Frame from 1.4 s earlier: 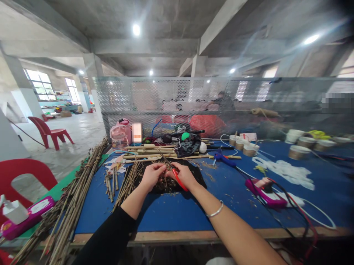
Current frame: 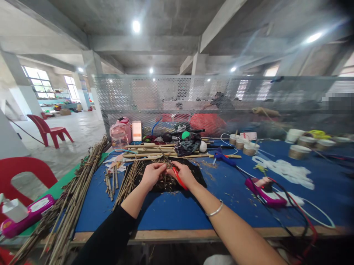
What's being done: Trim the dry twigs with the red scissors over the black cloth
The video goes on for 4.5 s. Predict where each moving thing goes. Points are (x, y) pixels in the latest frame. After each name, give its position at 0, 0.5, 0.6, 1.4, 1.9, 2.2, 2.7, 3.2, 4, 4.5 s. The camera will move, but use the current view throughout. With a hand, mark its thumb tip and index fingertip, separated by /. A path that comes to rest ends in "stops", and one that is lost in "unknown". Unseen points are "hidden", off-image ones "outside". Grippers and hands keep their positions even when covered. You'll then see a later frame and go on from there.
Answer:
left hand: (168, 165)/(168, 166) (167, 164)/(167, 165) (167, 164)/(167, 165) (166, 163)/(166, 165) (168, 165)/(168, 166) (166, 164)/(166, 164) (166, 163)/(165, 164) (165, 164)/(166, 165) (162, 159)/(161, 162) (166, 163)/(165, 164)

